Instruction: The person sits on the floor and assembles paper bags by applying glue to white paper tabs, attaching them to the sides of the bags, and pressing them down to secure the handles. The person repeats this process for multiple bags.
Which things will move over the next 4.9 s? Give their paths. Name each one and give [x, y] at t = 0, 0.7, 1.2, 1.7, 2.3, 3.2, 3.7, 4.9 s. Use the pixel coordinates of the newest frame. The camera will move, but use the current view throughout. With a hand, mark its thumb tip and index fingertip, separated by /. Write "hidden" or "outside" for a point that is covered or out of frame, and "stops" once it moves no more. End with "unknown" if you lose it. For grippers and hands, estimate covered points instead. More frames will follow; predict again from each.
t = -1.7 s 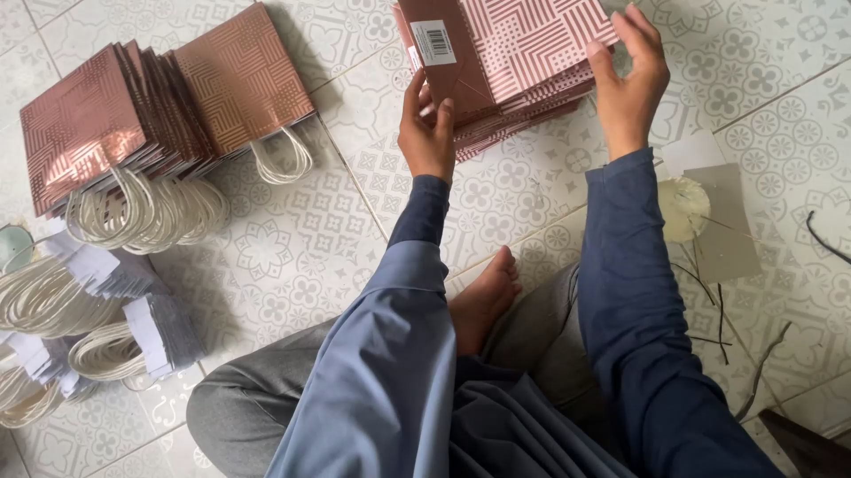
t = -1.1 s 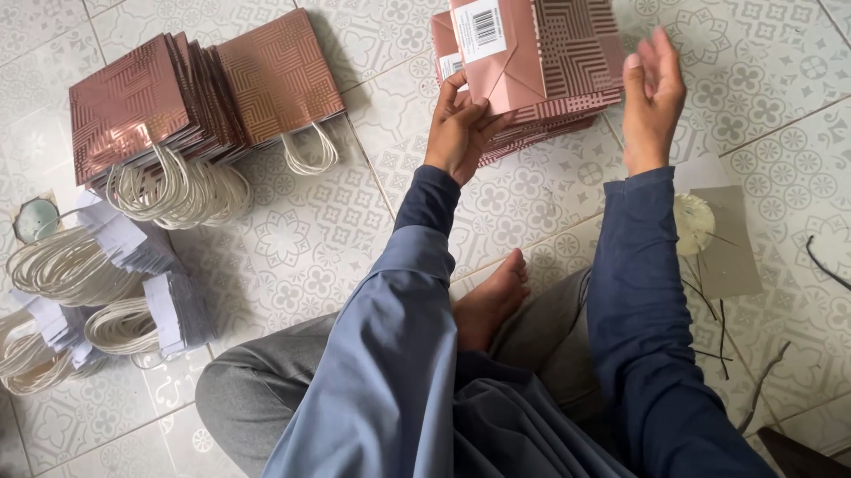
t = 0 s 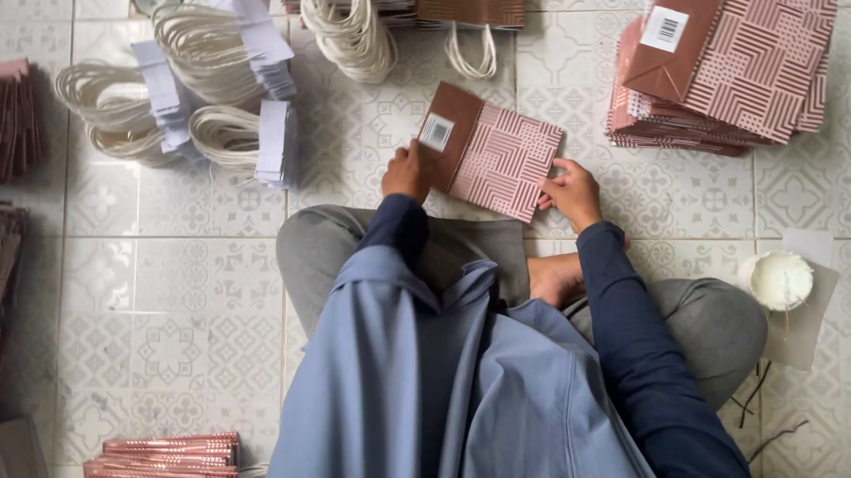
white cord handle with paper tab: [259, 138] [259, 138] [253, 134] [238, 129] [475, 128] [609, 173] [632, 184] [632, 203]
white cord handle with paper tab: hidden hidden hidden hidden [474, 133] [609, 210] [619, 218] [612, 229]
thin glue applicator stick: [786, 299] [786, 299] [786, 299] [786, 299] [786, 299] [786, 299] [786, 299] [659, 205]
left hand: [423, 175]/[414, 140] [202, 152]/[174, 144] [213, 149]/[191, 143] [187, 146]/[171, 144] [403, 134]/[406, 127] [581, 196]/[601, 171] [602, 200]/[628, 160] [607, 218]/[626, 181]
right hand: [542, 183]/[555, 161] [292, 175]/[298, 140] [273, 170]/[281, 142] [269, 158]/[269, 127] [504, 173]/[513, 139] outside outside [716, 193]/[717, 189]

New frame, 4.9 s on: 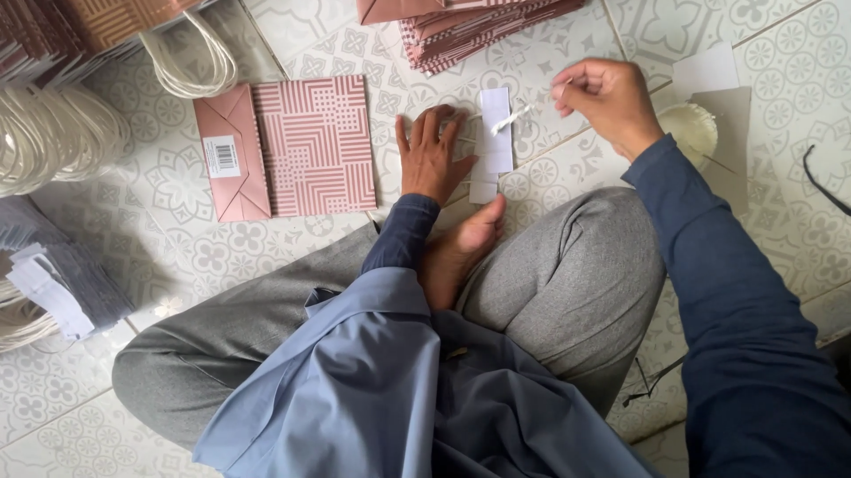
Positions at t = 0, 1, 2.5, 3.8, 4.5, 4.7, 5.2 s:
white cord handle with paper tab: [487, 131] [487, 132] [488, 134] [552, 92] [546, 86] stops
white cord handle with paper tab: [479, 173] [480, 176] [480, 175] [464, 146] stops
thin glue applicator stick: [523, 112] [526, 154] [542, 135] [524, 116] [501, 114] [509, 148] [510, 160]
left hand: [470, 160]/[463, 113] [470, 162]/[465, 119] [471, 164]/[464, 121] [430, 144]/[419, 101] [463, 166]/[451, 125] stops
right hand: [554, 91]/[554, 86] [567, 141]/[560, 145] [584, 135]/[577, 130] [570, 132]/[566, 121] [540, 111]/[531, 111] [551, 143]/[540, 146] [548, 148]/[538, 151]

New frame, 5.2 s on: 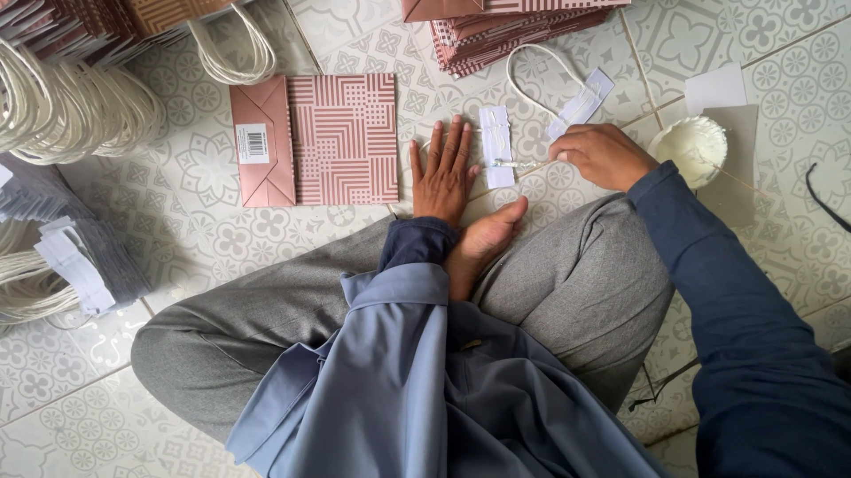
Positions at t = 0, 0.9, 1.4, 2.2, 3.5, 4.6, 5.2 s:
pink and copper patterned paper bag: [315, 141] [315, 141] [315, 141] [315, 141] [308, 137] [288, 143] [296, 139]
white cord handle with paper tab: [485, 149] [484, 146] [485, 146] [470, 135] [437, 172] [413, 124] [413, 163]
thin glue applicator stick: [523, 163] [527, 160] [734, 150] [714, 160] stops
left hand: [479, 166]/[469, 126] [478, 163]/[468, 124] [478, 166]/[466, 125] [468, 163]/[448, 125] [381, 177]/[373, 175] [351, 170]/[351, 170] [358, 174]/[356, 173]
right hand: [560, 153]/[550, 155] [565, 153]/[560, 153] [740, 193]/[771, 171] [777, 200]/[789, 182] [449, 163]/[443, 153] [411, 125]/[413, 120] [430, 154]/[428, 145]

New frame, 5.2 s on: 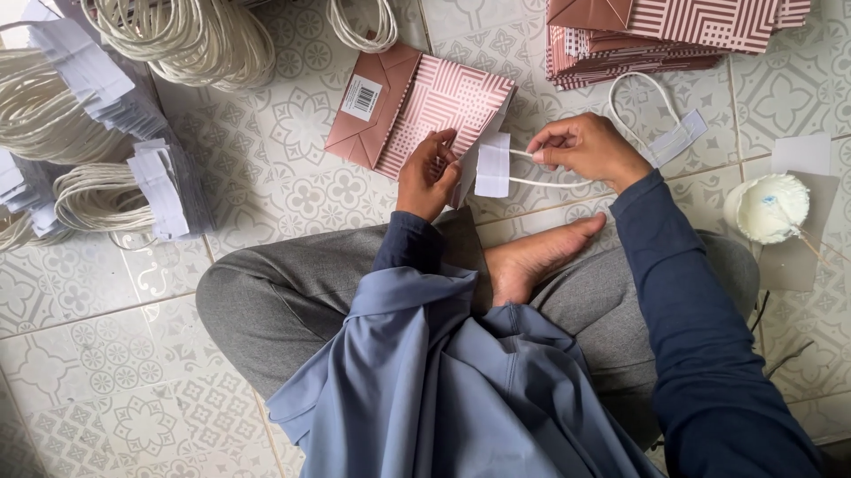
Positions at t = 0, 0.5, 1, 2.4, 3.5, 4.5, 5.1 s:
white cord handle with paper tab: [515, 166] [500, 154] [504, 167] [504, 167] [508, 168] [518, 164] [521, 170]
left hand: [458, 166]/[455, 165] [458, 163]/[458, 161] [474, 165]/[468, 165] [473, 169]/[471, 157] [480, 157]/[472, 158] [490, 148]/[502, 106] [497, 151]/[494, 111]
right hand: [533, 161]/[533, 153] [526, 139]/[523, 129] [518, 146]/[515, 141] [523, 144]/[518, 148] [526, 147]/[518, 150] [510, 101]/[513, 86] [505, 107]/[508, 93]

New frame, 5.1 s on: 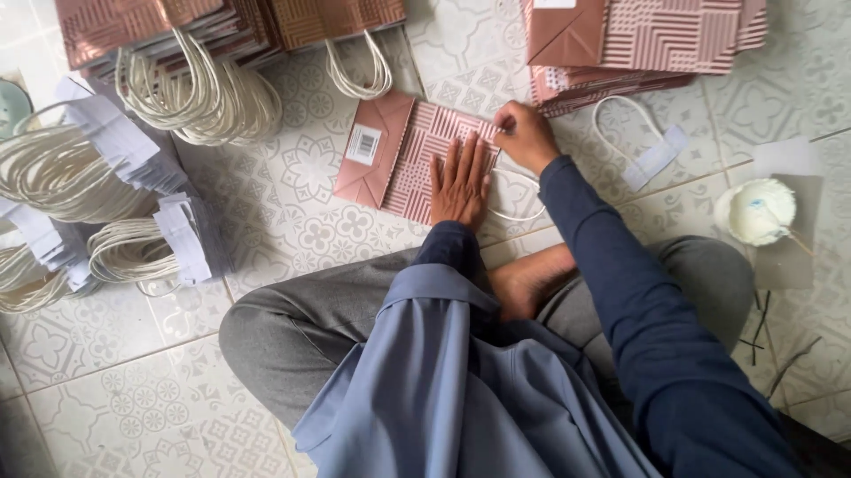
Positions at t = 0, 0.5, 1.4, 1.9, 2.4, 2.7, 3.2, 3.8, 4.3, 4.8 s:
pink and copper patterned paper bag: [418, 159] [398, 168] [423, 166] [424, 164] [422, 164] [422, 165] stops
white cord handle with paper tab: [642, 143] [642, 143] [658, 170] [671, 160] [506, 197] [496, 190] [502, 198] stops
white cord handle with paper tab: [513, 193] [543, 176] [524, 188] stops
left hand: [489, 177]/[483, 141] [371, 213]/[386, 180] [486, 210]/[492, 202] [478, 200]/[468, 172] [465, 194]/[465, 167] [466, 194]/[467, 168] [475, 199]/[470, 170] [476, 198]/[469, 168] [477, 204]/[470, 172] [494, 226]/[477, 176]
right hand: [494, 136]/[495, 123] [486, 212]/[469, 214] [676, 153]/[679, 147] [712, 179]/[711, 169] [542, 191]/[532, 183] [535, 179]/[527, 168] [528, 186]/[520, 180] stops

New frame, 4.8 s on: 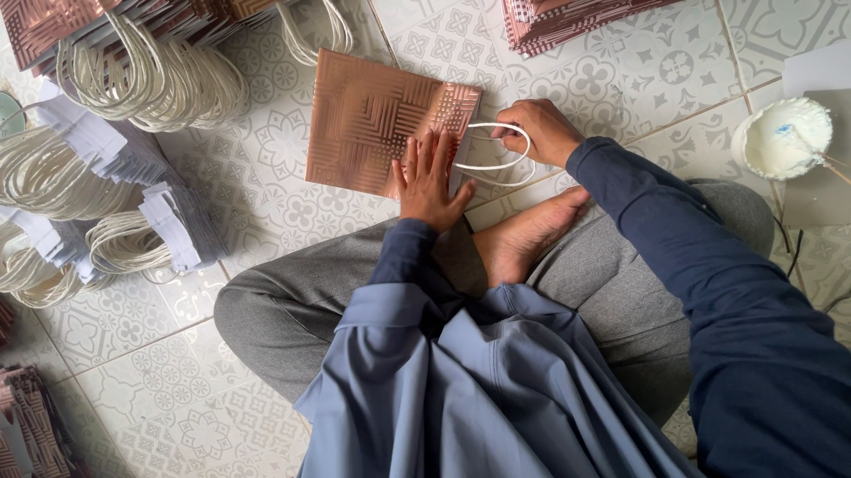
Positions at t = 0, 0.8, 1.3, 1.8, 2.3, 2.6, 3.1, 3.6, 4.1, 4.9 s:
white cord handle with paper tab: [492, 146] [492, 146] [492, 145] [491, 158] [496, 149] [492, 136] [490, 137] [496, 140] [493, 127] [492, 129]
left hand: [471, 186]/[447, 133] [461, 109]/[455, 68] [462, 108]/[455, 68] [473, 110]/[461, 71] [500, 99]/[496, 60] [498, 93]/[497, 54] [487, 87]/[490, 60] [487, 84]/[484, 60] [489, 84]/[485, 59] [494, 84]/[488, 46]
right hand: [504, 140]/[498, 137] [506, 140]/[499, 121] [510, 182]/[511, 171] [515, 186]/[518, 196] [506, 162]/[506, 153] [513, 144]/[508, 128] [503, 134]/[505, 129] [501, 138]/[503, 139] [501, 144]/[497, 135] [514, 135]/[507, 124]

